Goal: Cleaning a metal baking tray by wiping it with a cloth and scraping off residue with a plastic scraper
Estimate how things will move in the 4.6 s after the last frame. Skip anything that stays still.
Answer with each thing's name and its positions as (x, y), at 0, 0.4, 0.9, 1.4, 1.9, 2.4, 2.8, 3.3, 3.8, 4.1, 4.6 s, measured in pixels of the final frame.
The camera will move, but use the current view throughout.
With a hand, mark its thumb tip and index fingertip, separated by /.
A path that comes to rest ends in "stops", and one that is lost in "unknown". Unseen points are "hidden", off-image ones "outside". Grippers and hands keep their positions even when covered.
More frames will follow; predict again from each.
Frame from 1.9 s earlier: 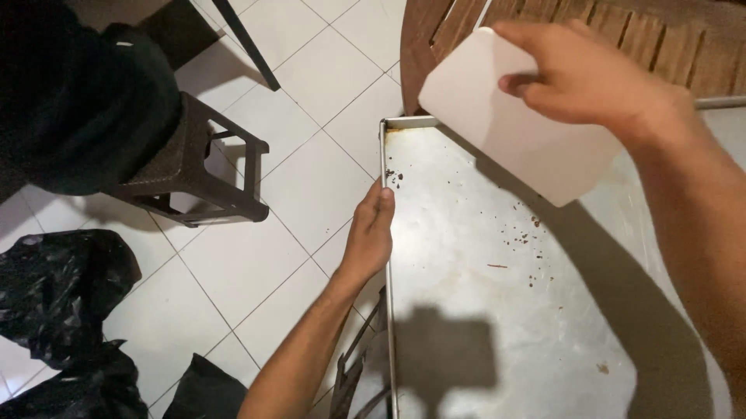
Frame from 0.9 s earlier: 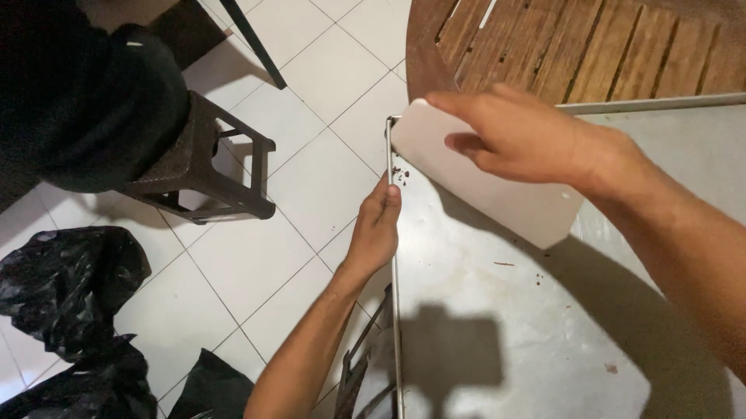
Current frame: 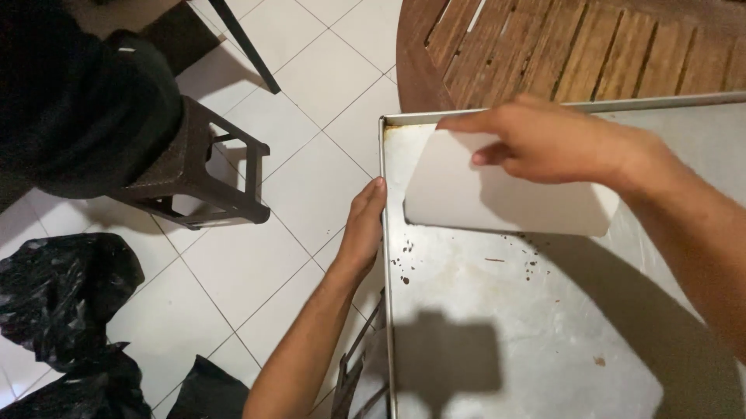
metal baking tray: (606, 279) (618, 280) (615, 274) (615, 274) (602, 271) (600, 245) (602, 247) (604, 258) (596, 256) (591, 239) (592, 129)
white plastic scraper: (507, 184) (564, 139) (721, 181) (493, 189) (736, 196) (650, 178) (567, 184) (470, 144) (517, 274) (621, 177) (629, 182)
left hand: (383, 180)/(393, 180) (394, 182)/(393, 175) (393, 182)/(382, 179) (384, 179)/(379, 184) (389, 186)/(379, 185) (390, 190)/(376, 188) (390, 187)/(377, 186) (380, 182)/(378, 184) (389, 182)/(403, 176) (403, 191)/(409, 171) (382, 103)/(383, 96)
right hand: (485, 149)/(442, 121) (557, 110)/(541, 66) (730, 122)/(741, 88) (504, 152)/(503, 123) outside (677, 128)/(722, 97) (581, 130)/(584, 110) (466, 106)/(439, 63) (487, 239)/(443, 218) (624, 144)/(599, 94) (652, 158)/(638, 100)

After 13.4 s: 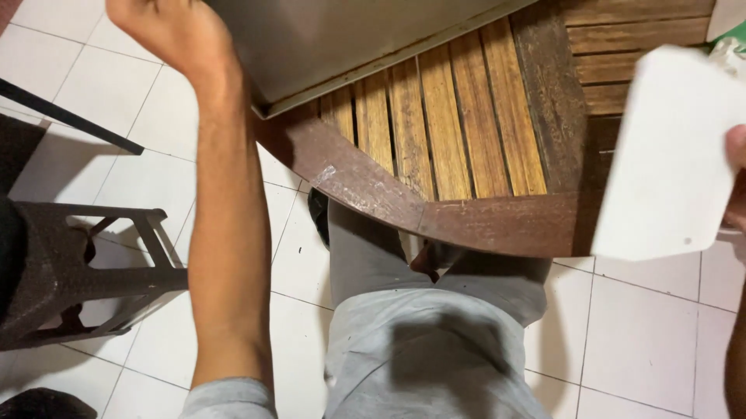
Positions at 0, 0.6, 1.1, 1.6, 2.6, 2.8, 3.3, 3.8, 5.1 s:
metal baking tray: (344, 29) outside outside outside outside outside outside outside outside
white plastic scraper: (670, 154) (432, 105) (404, 179) (429, 159) (434, 150) (463, 127) (502, 88) (524, 63) (471, 115)
left hand: outside/(149, 4) outside/(240, 28) (286, 58)/(296, 84) (295, 66)/(301, 93) (298, 70)/(304, 97) (294, 73)/(299, 103) (288, 73)/(297, 98) (286, 85)/(295, 114) (287, 82)/(277, 124)
right hand: (723, 136)/(698, 96) (487, 156)/(449, 120) (357, 190)/(355, 167) (373, 170)/(378, 163) (376, 171)/(388, 181) (408, 130)/(415, 138) (447, 88)/(456, 103) (464, 65)/(471, 69) (423, 126)/(419, 111)

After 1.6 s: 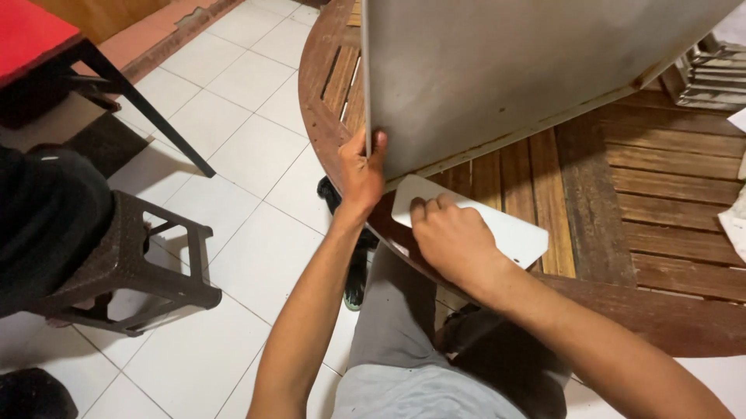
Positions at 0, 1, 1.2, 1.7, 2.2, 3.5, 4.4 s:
metal baking tray: (519, 58) (523, 50) (517, 52) (482, 40) (456, 29) (426, 15) (426, 14)
white plastic scraper: (472, 223) (477, 219) (505, 206) (544, 182) (565, 166) (514, 197) (588, 155)
left hand: (382, 132)/(380, 151) (385, 134)/(382, 154) (381, 135)/(377, 158) (374, 135)/(375, 154) (368, 144)/(369, 167) (372, 141)/(356, 169) (368, 139)/(371, 164)
right hand: (423, 222)/(428, 219) (424, 226)/(431, 237) (457, 198)/(461, 207) (496, 173)/(502, 187) (514, 158)/(518, 162) (471, 198)/(470, 185) (544, 142)/(550, 145)

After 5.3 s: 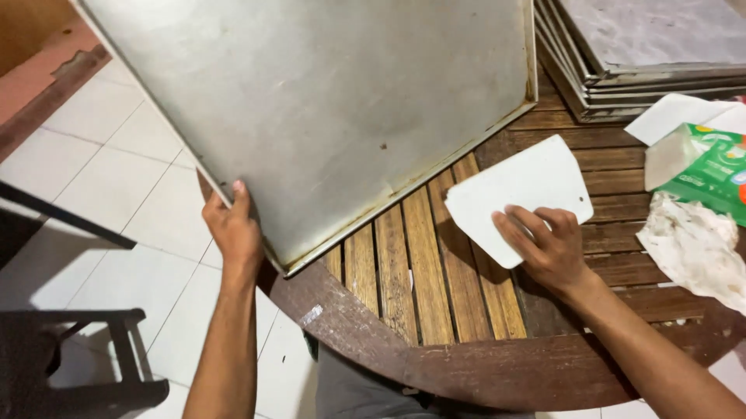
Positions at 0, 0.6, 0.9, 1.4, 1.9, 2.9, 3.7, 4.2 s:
metal baking tray: (332, 93) (330, 127) (343, 146) (375, 160) (390, 158) (385, 166) stops
white plastic scraper: (519, 198) (512, 208) (516, 209) (519, 209) (515, 209) (516, 298) (611, 335) (603, 322)
crumpled white tissue: (695, 248) (695, 248) (695, 248) (695, 248) (695, 248) (690, 241) (682, 306) (695, 311)
left hand: (241, 179)/(251, 187) (248, 202)/(256, 203) (237, 230)/(242, 237) (234, 222)/(220, 243) (254, 215)/(223, 199) (501, 236)/(501, 225) (645, 267)/(643, 256) (616, 252)/(616, 245)
right hand: (511, 225)/(496, 215) (508, 233)/(494, 221) (512, 237)/(501, 222) (511, 233)/(511, 220) (501, 234)/(497, 229) (663, 249)/(703, 225) (684, 298)/(687, 283) (719, 321)/(733, 301)

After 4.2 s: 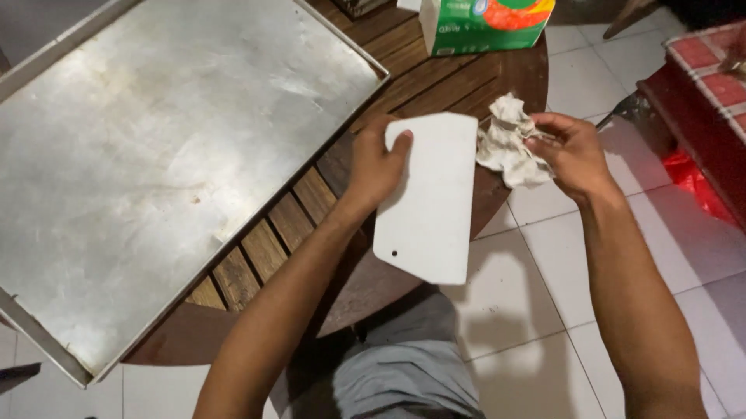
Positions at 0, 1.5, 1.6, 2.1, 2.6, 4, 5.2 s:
white plastic scraper: (427, 198) (416, 112) (443, 143) (279, 122) (324, 181) (367, 110) (373, 156)
crumpled white tissue: (513, 143) (468, 212) (513, 130) (462, 116) (435, 120) (433, 172) (370, 112)
left hand: (406, 131)/(407, 124) (367, 39)/(369, 9) (409, 80)/(413, 74) (187, 93)/(195, 91) (264, 141)/(270, 134) (305, 61)/(313, 58) (323, 99)/(334, 98)
right hand: (524, 144)/(527, 121) (505, 201)/(478, 204) (548, 150)/(523, 134) (499, 126)/(477, 121) (443, 77)/(448, 88) (427, 142)/(416, 137) (392, 116)/(384, 123)

